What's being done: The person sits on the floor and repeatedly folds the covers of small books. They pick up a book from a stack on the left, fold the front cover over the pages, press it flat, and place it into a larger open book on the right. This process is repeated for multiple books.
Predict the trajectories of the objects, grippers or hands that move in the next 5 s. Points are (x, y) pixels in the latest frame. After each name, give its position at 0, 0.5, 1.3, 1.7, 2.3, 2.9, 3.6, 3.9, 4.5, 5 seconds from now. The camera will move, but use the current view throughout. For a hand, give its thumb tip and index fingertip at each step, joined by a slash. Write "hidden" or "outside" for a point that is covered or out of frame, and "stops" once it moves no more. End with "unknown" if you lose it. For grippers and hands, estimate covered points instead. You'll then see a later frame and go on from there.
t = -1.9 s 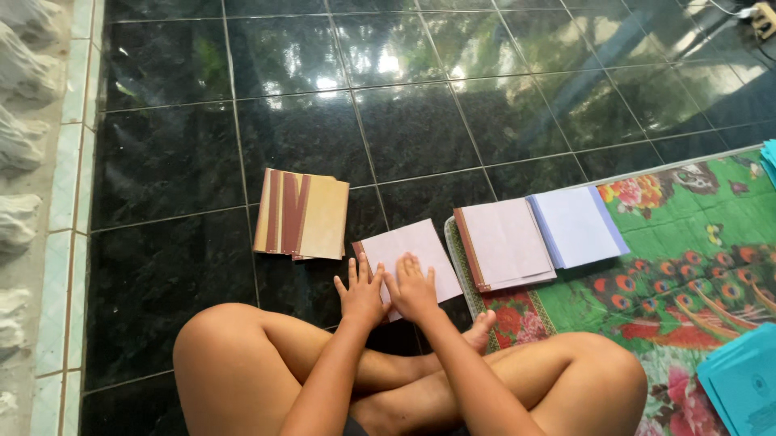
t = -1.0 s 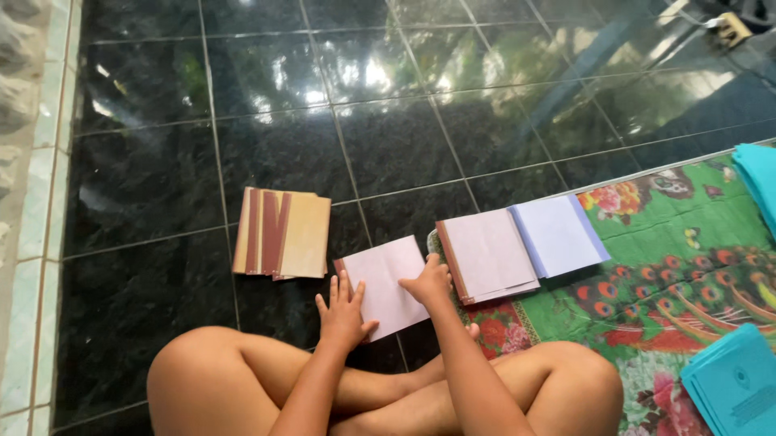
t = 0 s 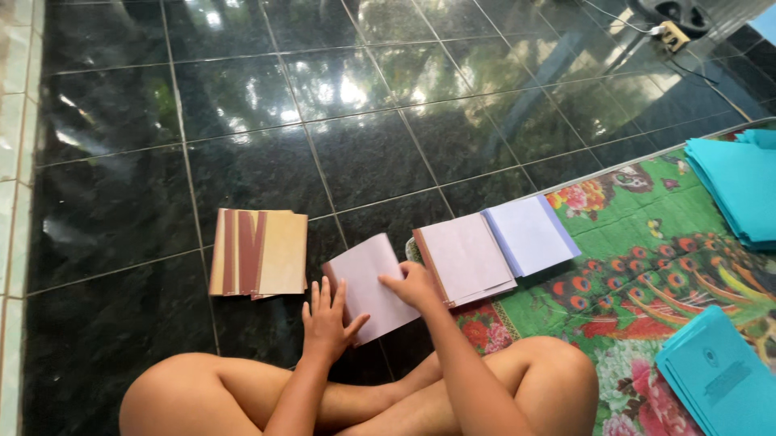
tan and maroon folded card with pink inside: (372, 287) (440, 282) (464, 255) (464, 252) (467, 255) (468, 255) (464, 261) stops
tan and maroon folded card with pink inside: (281, 253) (281, 253) (281, 253) (281, 253) (281, 253) (281, 253) (289, 256) (368, 281) (341, 289) (360, 289)
left hand: (367, 316)/(343, 282) (399, 327)/(396, 292) (452, 317)/(444, 278) (459, 319)/(455, 281) (459, 306)/(450, 278) (449, 301)/(433, 263) (304, 296)/(295, 289) (359, 323)/(366, 306) (335, 290)/(338, 285) (336, 289)/(345, 286)
right hand: (380, 278)/(392, 281) (436, 270)/(474, 257) (439, 257)/(488, 244) (426, 227)/(447, 208) (431, 229)/(460, 216) (436, 237)/(461, 228) (368, 295)/(376, 280) (363, 284)/(362, 292) (356, 302)/(362, 278) (382, 287)/(382, 288)

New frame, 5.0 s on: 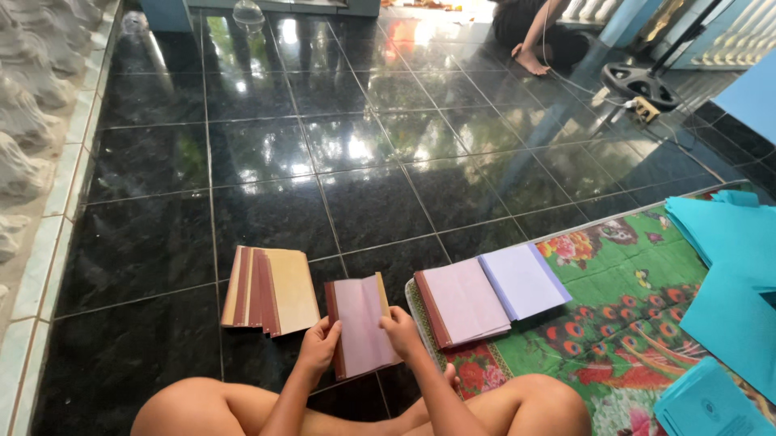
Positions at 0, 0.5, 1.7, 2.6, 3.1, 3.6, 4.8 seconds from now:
left hand: (340, 323)/(348, 320) (338, 339)/(338, 314) (353, 342)/(341, 318) (351, 337)/(337, 317) (350, 340)/(337, 319) (350, 339)/(338, 319) (335, 347)/(336, 322)
right hand: (383, 322)/(383, 323) (398, 331)/(401, 305) (352, 352)/(368, 329) (351, 368)/(368, 351) (350, 327)/(366, 310) (342, 305)/(356, 290) (382, 329)/(396, 325)

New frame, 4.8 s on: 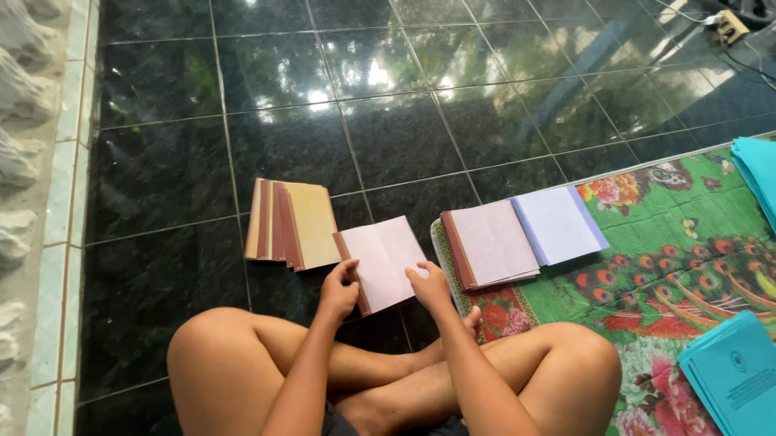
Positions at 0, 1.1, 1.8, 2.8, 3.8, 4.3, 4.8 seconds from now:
tan and maroon folded card with pink inside: (383, 263) (479, 245) (488, 242) stops
tan and maroon folded card with pink inside: (312, 225) (312, 225) (312, 225) (381, 256) (380, 251) (386, 255) (395, 260)
tan and maroon folded card with pink inside: hidden hidden hidden (309, 244) (296, 227) stops
left hand: (357, 283)/(358, 259) (451, 270)/(439, 245) (420, 271)/(414, 250) (367, 280)/(344, 267) (373, 289)/(373, 273) (369, 296)/(374, 269) (380, 301)/(372, 262)
right hand: (405, 268)/(418, 265) (464, 241)/(502, 240) (465, 249)/(506, 233) (376, 292)/(395, 271) (393, 289)/(396, 261) (417, 266)/(414, 256) (384, 261)/(398, 240)

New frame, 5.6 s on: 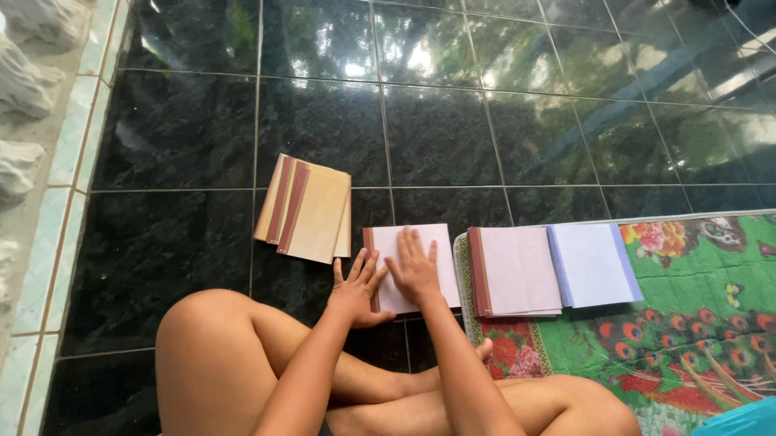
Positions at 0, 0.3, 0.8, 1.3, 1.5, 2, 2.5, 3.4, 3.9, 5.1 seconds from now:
right hand: (384, 258)/(398, 232) (390, 252)/(414, 229) (384, 273)/(407, 249) (389, 301)/(413, 288) (392, 312)/(419, 308) (391, 304)/(419, 295) (381, 260)/(404, 243) (387, 282)/(406, 263) (383, 310)/(415, 299) (376, 251)/(395, 228)

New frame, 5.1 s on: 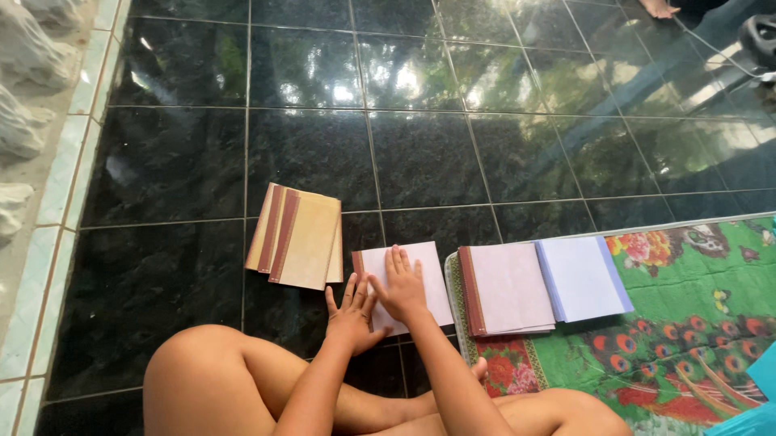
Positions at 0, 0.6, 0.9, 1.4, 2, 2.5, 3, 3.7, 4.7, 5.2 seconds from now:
tan and maroon folded card with pink inside: (403, 287) (403, 303) (399, 306) (395, 303) (473, 296) (503, 289) stops
tan and maroon folded card with pink inside: (304, 241) (304, 241) (304, 241) (304, 241) (304, 241) (304, 241) (308, 241) (418, 301) (406, 297) (404, 299)
tan and maroon folded card with pink inside: hidden hidden hidden hidden hidden hidden hidden (323, 245) (314, 238) (311, 233)
left hand: (390, 332)/(379, 289) (388, 334)/(377, 299) (386, 370)/(374, 292) (392, 357)/(376, 292) (398, 346)/(381, 283) (397, 339)/(384, 288) (361, 288)/(347, 267) (392, 335)/(394, 299) (375, 299)/(357, 280) (392, 319)/(379, 288)
right hand: (369, 276)/(387, 252) (403, 306)/(438, 288) (408, 306)/(441, 295) (412, 302)/(435, 293) (470, 294)/(503, 293) (471, 296)/(521, 284) (460, 277)/(495, 260) (391, 324)/(401, 286) stops

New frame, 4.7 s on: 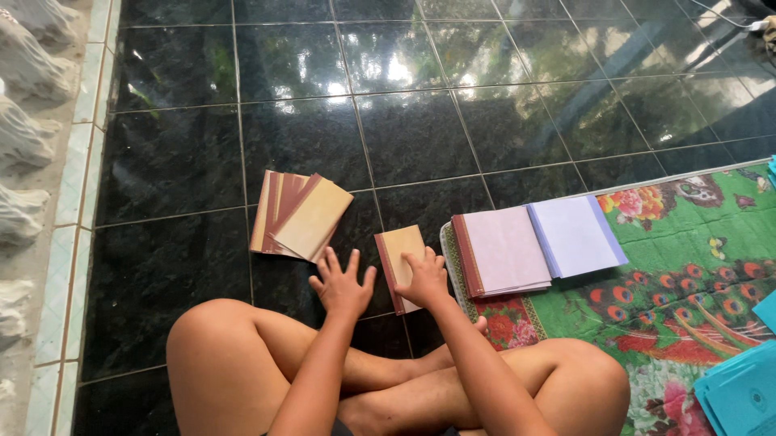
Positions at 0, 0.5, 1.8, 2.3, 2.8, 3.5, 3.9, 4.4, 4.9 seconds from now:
tan and maroon folded card with pink inside: (404, 266) (402, 267) (407, 264) (407, 263) (405, 264) (384, 247) (383, 247) (397, 272) (398, 266)
left hand: (373, 268)/(355, 253) (391, 285)/(377, 258) (390, 297)/(387, 268) (398, 301)/(383, 267) (399, 302)/(383, 270) (383, 283)/(364, 253) (384, 282)/(363, 252) (385, 311)/(375, 270) (388, 303)/(377, 267)
right hand: (393, 287)/(404, 256) (392, 288)/(400, 257) (388, 254)/(405, 234) (379, 262)/(390, 236) (379, 261)/(391, 234) (377, 295)/(398, 267) (383, 296)/(408, 271) (369, 279)/(386, 252) (371, 279)/(386, 251)

